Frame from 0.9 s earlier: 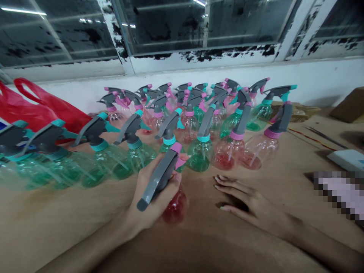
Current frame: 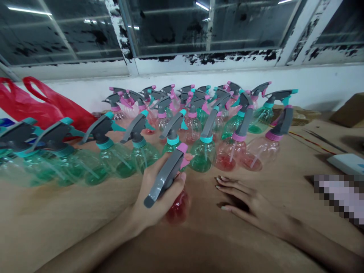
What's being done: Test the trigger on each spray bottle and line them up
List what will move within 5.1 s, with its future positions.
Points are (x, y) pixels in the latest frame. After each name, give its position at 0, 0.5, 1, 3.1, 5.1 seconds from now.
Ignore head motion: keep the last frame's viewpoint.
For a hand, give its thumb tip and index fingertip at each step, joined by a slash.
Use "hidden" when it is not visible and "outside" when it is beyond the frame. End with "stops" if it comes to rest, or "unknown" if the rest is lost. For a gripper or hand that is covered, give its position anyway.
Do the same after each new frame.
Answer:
pink spray bottle: (174, 188) (178, 191) hidden (301, 147) (301, 147)
left hand: (182, 173)/(188, 165) (188, 175)/(190, 173) unknown
right hand: (227, 207)/(216, 187) (226, 208)/(216, 186) (253, 230)/(245, 178) (274, 204)/(268, 183) outside/(131, 200)

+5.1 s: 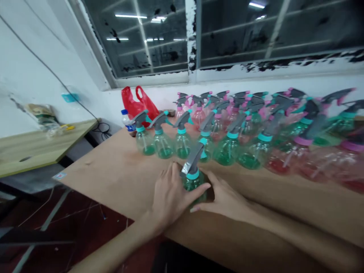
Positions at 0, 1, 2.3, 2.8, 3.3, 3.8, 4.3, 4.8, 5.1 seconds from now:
green spray bottle: (194, 180) (253, 172) (246, 163) (243, 162) stops
left hand: (207, 183)/(188, 174) (270, 161)/(272, 150) (251, 157)/(262, 151) (247, 157)/(258, 150) (251, 154)/(259, 149) stops
right hand: (196, 207)/(197, 167) (245, 208)/(241, 161) (261, 200)/(250, 180) stops

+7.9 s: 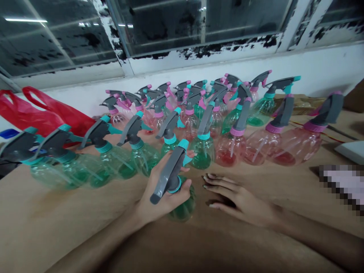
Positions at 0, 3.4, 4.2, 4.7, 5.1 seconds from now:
green spray bottle: (178, 186) hidden (166, 198) (33, 243) outside
green spray bottle: (42, 165) (42, 165) (42, 165) (42, 165) (44, 176)
right hand: (215, 208)/(203, 187) (215, 208)/(204, 188) (206, 205)/(200, 188) (114, 231)/(119, 207) outside

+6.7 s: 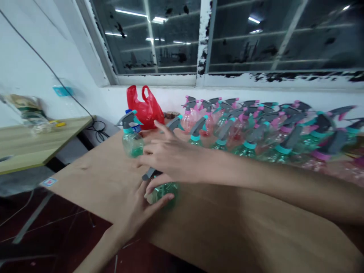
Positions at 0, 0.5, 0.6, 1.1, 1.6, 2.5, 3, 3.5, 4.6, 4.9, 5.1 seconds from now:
green spray bottle: (162, 188) (238, 183) (244, 182) (252, 186) (255, 185) (247, 180) (246, 180) hidden (248, 179) stops
left hand: (167, 194)/(162, 179) (269, 206)/(243, 174) (283, 206)/(255, 175) (313, 179)/(306, 161) (294, 175)/(304, 160) (282, 170)/(296, 158) (282, 168)/(290, 160) unknown
right hand: (147, 187)/(143, 168) (262, 218)/(260, 174) (262, 220)/(257, 177) (271, 221)/(259, 173) (281, 221)/(268, 179) (285, 214)/(271, 190) stops

